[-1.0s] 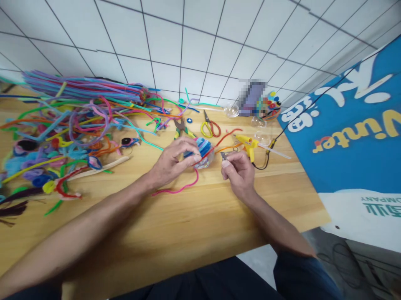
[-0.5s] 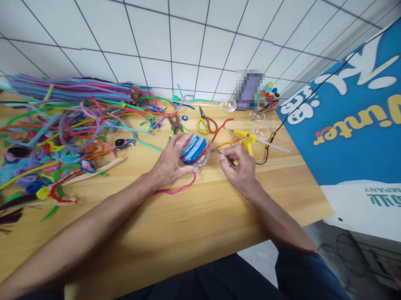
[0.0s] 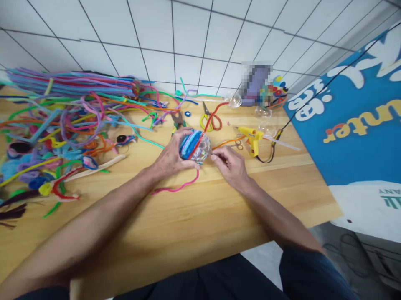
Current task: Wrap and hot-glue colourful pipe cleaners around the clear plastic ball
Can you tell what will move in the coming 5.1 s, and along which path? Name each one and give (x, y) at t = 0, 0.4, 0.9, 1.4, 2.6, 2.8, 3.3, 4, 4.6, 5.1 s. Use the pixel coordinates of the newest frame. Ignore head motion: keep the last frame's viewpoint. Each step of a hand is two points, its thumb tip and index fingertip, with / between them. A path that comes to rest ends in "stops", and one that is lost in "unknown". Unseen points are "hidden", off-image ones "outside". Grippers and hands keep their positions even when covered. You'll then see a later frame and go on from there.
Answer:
slim metal craft knife: (221, 158) (220, 160) (220, 153) (219, 156) (223, 160) (223, 159) (220, 157) (219, 158) (223, 150) (224, 154)
left hand: (200, 171)/(192, 132) (202, 172)/(192, 134) (203, 165)/(192, 134) (202, 168)/(193, 135) (204, 170)/(196, 132) (205, 166)/(206, 144) (202, 160)/(203, 147) (206, 171)/(200, 156) (198, 154)/(197, 137) (201, 160)/(197, 139)
right hand: (212, 156)/(211, 158) (212, 156)/(208, 157) (214, 150)/(214, 156) (211, 153)/(211, 158) (213, 156)/(215, 158) (213, 155)/(215, 156) (210, 153)/(209, 154) (206, 160)/(205, 162) (222, 151)/(220, 155) (215, 151)/(216, 154)

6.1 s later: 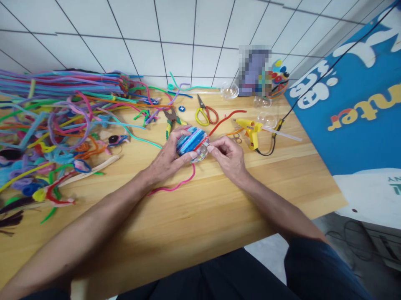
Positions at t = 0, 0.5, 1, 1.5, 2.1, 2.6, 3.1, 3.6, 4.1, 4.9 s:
clear plastic ball wrapped with blue and red pipe cleaners: (193, 144) (193, 145) (193, 145) (193, 145) (194, 144) (197, 147) (201, 146) (200, 142) (196, 142) (195, 142)
slim metal craft knife: (219, 150) (219, 150) (219, 150) (220, 152) (218, 157) (223, 160) (233, 160) (241, 160) stops
left hand: (195, 156)/(192, 135) (195, 156)/(192, 135) (195, 157)/(192, 135) (194, 157)/(192, 135) (200, 169)/(195, 138) (191, 150)/(189, 155) (199, 166)/(197, 156) (193, 157)/(194, 156) (208, 183)/(204, 181) (195, 180)/(192, 183)
right hand: (206, 147)/(209, 151) (206, 147)/(208, 151) (205, 148)/(206, 151) (206, 150)/(208, 154) (207, 156)/(206, 157) (215, 161)/(215, 163) (200, 164)/(202, 138) (191, 158)/(205, 136) stops

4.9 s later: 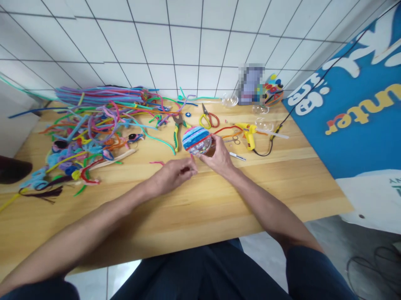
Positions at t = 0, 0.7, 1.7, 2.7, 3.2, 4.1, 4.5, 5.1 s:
clear plastic ball wrapped with blue and red pipe cleaners: (197, 141) (196, 142) (192, 147) (193, 150) (192, 151) (189, 144) stops
left hand: (195, 170)/(193, 173) (200, 83)/(192, 103) (197, 165)/(193, 130) (197, 162)/(195, 138) (194, 159)/(196, 140) (193, 156)/(184, 133) (195, 157)/(183, 132) (194, 156)/(182, 129)
right hand: (194, 155)/(207, 134) (193, 155)/(206, 136) (193, 160)/(201, 136) (201, 145)/(205, 146) (197, 151)/(201, 150) (249, 139)/(255, 137) (255, 137)/(259, 131) (230, 143)/(232, 144)

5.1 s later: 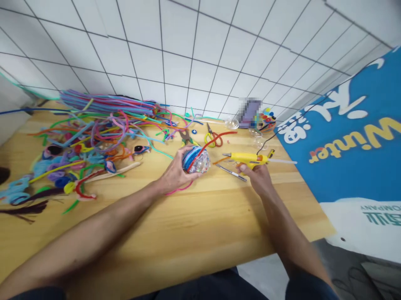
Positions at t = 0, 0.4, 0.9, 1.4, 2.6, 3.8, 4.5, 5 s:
yellow hot glue gun: (248, 159) (229, 171) (225, 175) (224, 176) (230, 177) (229, 185) (232, 179) (232, 179)
left hand: (200, 174)/(192, 148) (202, 177)/(198, 147) (201, 177)/(200, 148) stops
right hand: (236, 165)/(237, 165) (224, 175)/(223, 167) (226, 175)/(220, 168) (226, 176)/(220, 169) (229, 178)/(224, 172) (229, 183)/(225, 180) (229, 180)/(226, 181) (227, 180)/(223, 175)

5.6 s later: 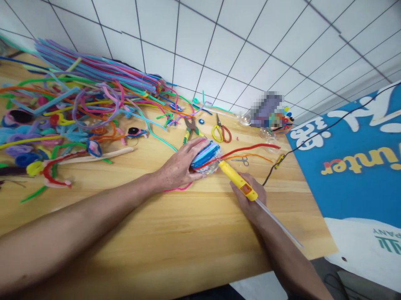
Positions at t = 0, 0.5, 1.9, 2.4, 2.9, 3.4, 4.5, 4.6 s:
yellow hot glue gun: (239, 181) (237, 180) (233, 180) (234, 179) (234, 178) (239, 177) (238, 172) (238, 172)
right hand: (233, 182)/(231, 175) (231, 183)/(228, 174) (231, 184)/(228, 174) (232, 183)/(230, 173) (232, 182)/(230, 174) (233, 182)/(230, 174) (240, 181)/(232, 191) (239, 181)/(232, 191)

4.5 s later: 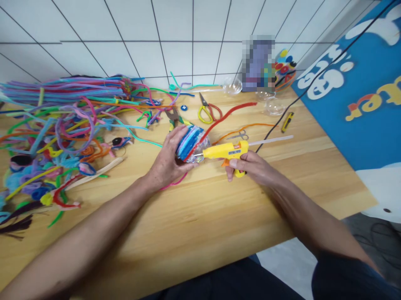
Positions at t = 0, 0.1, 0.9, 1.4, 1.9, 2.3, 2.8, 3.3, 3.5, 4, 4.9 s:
yellow hot glue gun: (228, 152) (229, 152) (232, 145) (231, 144) (231, 144) (229, 147) (231, 144) stops
right hand: (229, 161)/(228, 172) (229, 161)/(229, 172) (231, 155)/(223, 161) (230, 153)/(224, 162) (230, 153)/(228, 162) (229, 156)/(228, 165) (230, 154)/(228, 163) (231, 150)/(230, 160) (231, 152)/(234, 161) (231, 153)/(231, 162) (232, 154)/(236, 163)

